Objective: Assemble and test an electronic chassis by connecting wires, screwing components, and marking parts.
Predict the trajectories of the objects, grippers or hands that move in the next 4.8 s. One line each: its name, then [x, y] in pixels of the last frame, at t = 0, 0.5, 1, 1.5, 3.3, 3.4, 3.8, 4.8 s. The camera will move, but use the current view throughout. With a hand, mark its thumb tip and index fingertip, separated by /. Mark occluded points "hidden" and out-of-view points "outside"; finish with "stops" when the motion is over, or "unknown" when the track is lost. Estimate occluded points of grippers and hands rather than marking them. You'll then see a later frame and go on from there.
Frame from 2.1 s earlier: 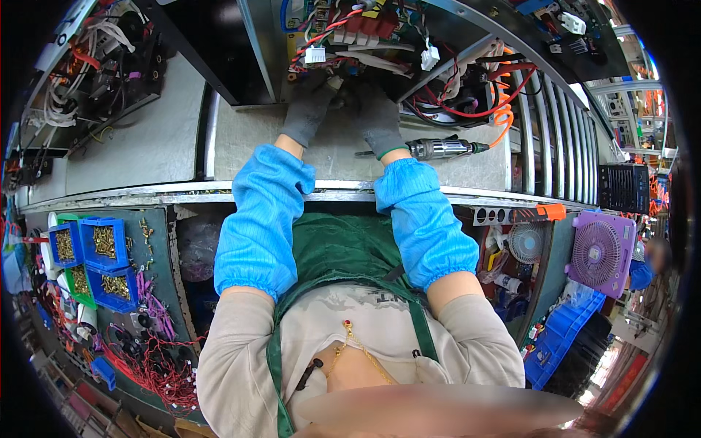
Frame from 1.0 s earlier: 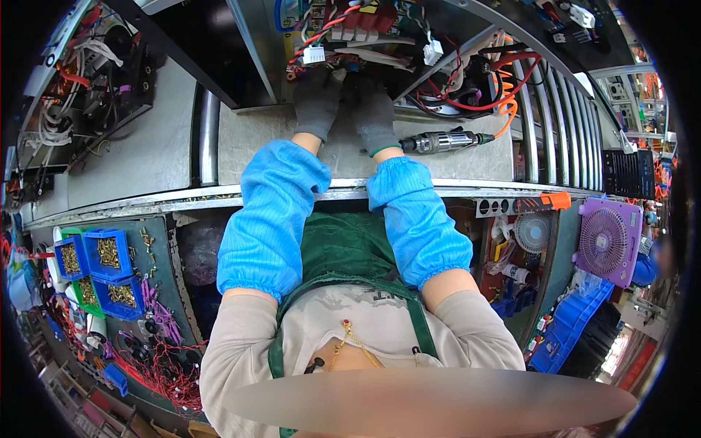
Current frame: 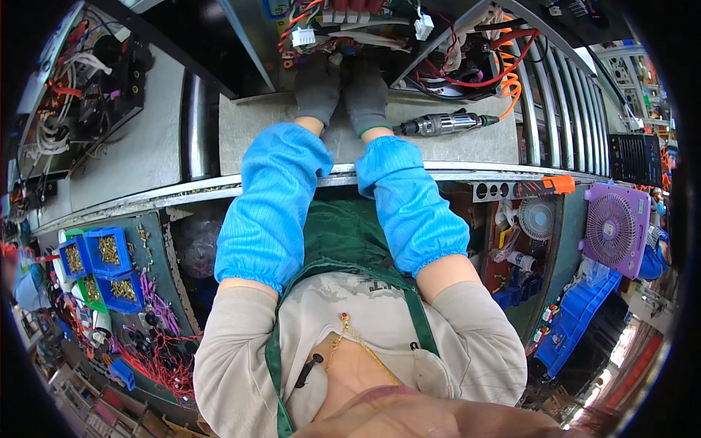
short purple wire with ring terminals: hidden hidden hidden hidden hidden hidden [291, 173] [328, 172]
left hand: [336, 61]/[329, 59] [296, 117]/[297, 107] [302, 116]/[303, 106] [316, 143]/[289, 110] [233, 234]/[210, 207] [230, 237]/[205, 210] [128, 273]/[120, 269] [116, 267]/[112, 255]
right hand: [343, 71]/[352, 66] [357, 113]/[359, 101] [349, 96]/[352, 80] [348, 115]/[352, 103] [232, 218]/[233, 215] [234, 212]/[234, 210] [283, 153]/[285, 155] [319, 153]/[319, 154]

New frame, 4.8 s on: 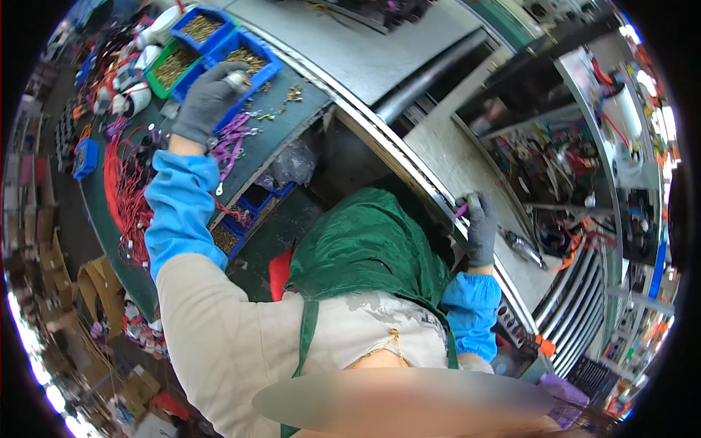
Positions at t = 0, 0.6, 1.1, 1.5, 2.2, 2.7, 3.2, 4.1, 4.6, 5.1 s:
short purple wire with ring terminals: [461, 210] [479, 245] hidden hidden [493, 224] [501, 245] [482, 209] [467, 180] [462, 184] [457, 188]
left hand: [243, 81]/[250, 71] [468, 173]/[467, 166] [455, 163]/[462, 158] [461, 170]/[466, 161] [470, 194]/[476, 191] [327, 108]/[329, 92] [375, 133]/[382, 119] [473, 183]/[475, 181] [440, 203]/[440, 203] [453, 180]/[450, 180]
right hand: [471, 196]/[465, 196] [488, 228]/[483, 229] [464, 198]/[466, 196] [481, 207]/[480, 206] [507, 209]/[500, 207] [514, 231]/[509, 227] [497, 205]/[492, 198] [483, 210]/[483, 201] [462, 212]/[461, 211] [470, 177]/[470, 173]

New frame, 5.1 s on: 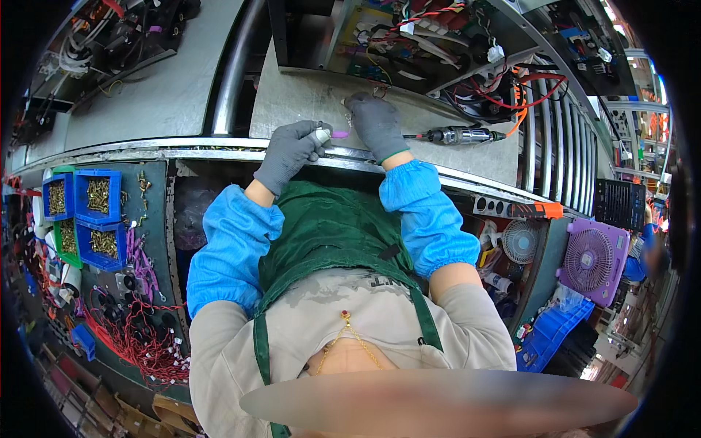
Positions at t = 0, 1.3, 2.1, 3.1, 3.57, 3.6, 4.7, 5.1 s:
short purple wire with ring terminals: [338, 135] [351, 133] [371, 116] [356, 114] [356, 113] [356, 112] [338, 117] [334, 117]
brass screw: [343, 103] [346, 115] hidden [361, 93] [361, 88] [361, 88] [339, 93] [337, 94]
thin red wire with ring terminal: [380, 91] [380, 91] [383, 87] [367, 90] [367, 87] [367, 87] [354, 94] [348, 96]
left hand: [327, 132]/[328, 130] [345, 123]/[346, 121] [377, 100]/[374, 102] [357, 100]/[358, 97] [359, 94]/[357, 87] [358, 93]/[357, 87] [337, 97]/[338, 100] [338, 96]/[339, 100]
right hand: [351, 108]/[350, 103] [372, 109]/[371, 110] [396, 92]/[399, 72] [373, 103]/[370, 93] [373, 103]/[371, 93] [374, 103]/[371, 92] [373, 76]/[376, 68] [365, 74]/[372, 70]

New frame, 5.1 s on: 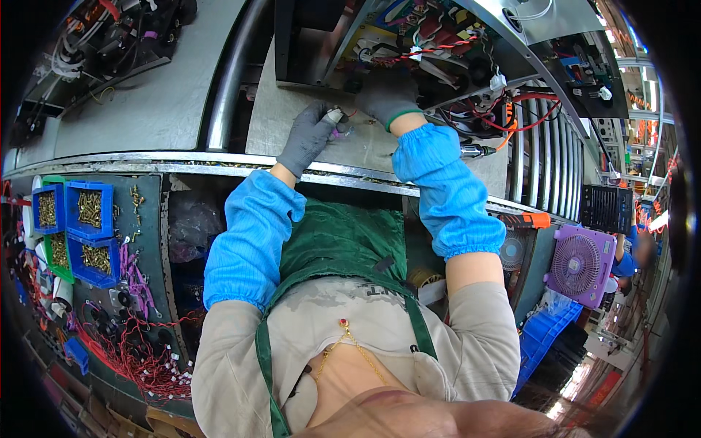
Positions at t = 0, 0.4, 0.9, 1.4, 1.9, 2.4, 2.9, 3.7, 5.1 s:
short purple wire with ring terminals: [334, 134] [338, 134] [338, 133] [344, 133] [342, 133] [343, 126] [354, 109] hidden [359, 103]
left hand: [340, 113]/[339, 115] [342, 113]/[340, 115] [340, 113]/[337, 114] [349, 113]/[342, 113] [346, 115]/[341, 111] [342, 105]/[341, 101] [351, 87]/[352, 82] [352, 77]/[352, 71] [356, 80]/[357, 78]
right hand: [367, 91]/[373, 86] [392, 109]/[396, 99] [409, 91]/[408, 89] [421, 98]/[420, 93] [337, 82]/[337, 78] [346, 90]/[342, 81] [377, 82]/[375, 72] [371, 79]/[370, 76] [385, 93]/[384, 85]

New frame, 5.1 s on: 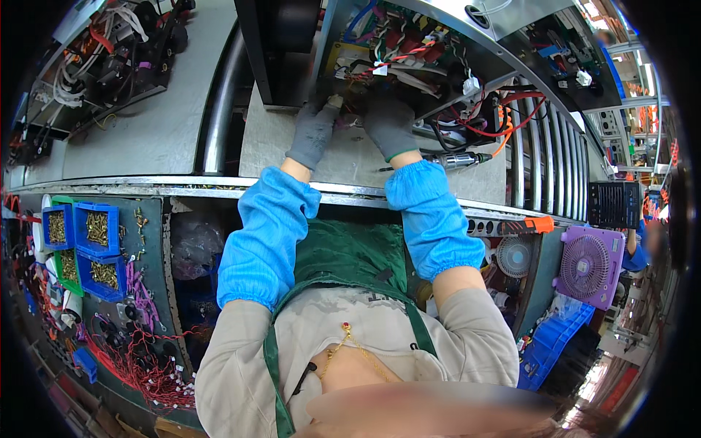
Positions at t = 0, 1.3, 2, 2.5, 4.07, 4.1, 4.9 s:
left hand: [337, 97]/[340, 95] [340, 104]/[340, 97] [338, 113]/[340, 96] [349, 108]/[347, 89] [334, 100]/[343, 83] [334, 100]/[343, 82] [329, 103]/[330, 82]
right hand: [369, 108]/[369, 99] [360, 118]/[364, 106] [378, 111]/[381, 111] [413, 110]/[418, 99] [367, 113]/[367, 98] [364, 112]/[363, 97] [354, 85]/[354, 80]

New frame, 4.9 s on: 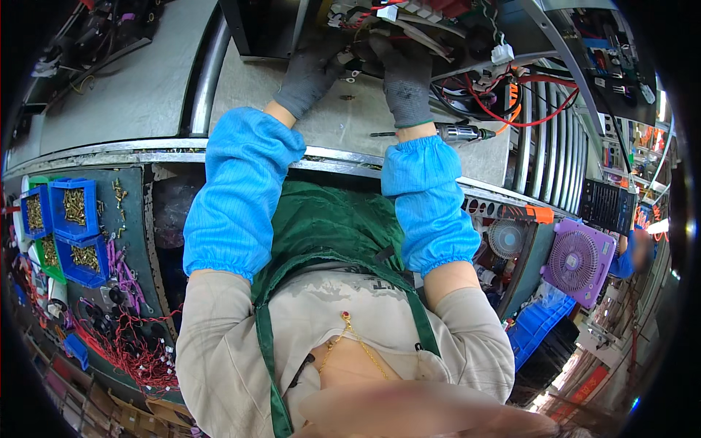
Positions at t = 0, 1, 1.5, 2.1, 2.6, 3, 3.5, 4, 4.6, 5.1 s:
short purple wire with ring terminals: [347, 74] [309, 82] hidden hidden hidden [289, 86] [303, 93] [315, 98] [318, 99] [338, 93]
brass screw: hidden hidden [327, 55] hidden hidden hidden [297, 51] [312, 55] [321, 55] [339, 54]
thin red wire with ring terminal: hidden [345, 49] [345, 50] [336, 45] [329, 40] [322, 37] [324, 37] [341, 45] [349, 49] [365, 56]
left hand: [340, 61]/[344, 38] [318, 71]/[310, 63] [332, 63]/[323, 53] [328, 68]/[333, 53] [330, 64]/[334, 44] [299, 55]/[295, 48] [305, 59]/[308, 56] [317, 61]/[318, 61] [325, 62]/[323, 67] [344, 61]/[335, 55]
right hand: [376, 44]/[374, 38] [362, 44]/[360, 41] [362, 43]/[361, 42] [361, 45]/[364, 41] [361, 50]/[364, 45] [391, 50]/[399, 45] [328, 55]/[329, 48] [332, 67]/[336, 54] [338, 71]/[341, 58] [349, 76]/[353, 62]

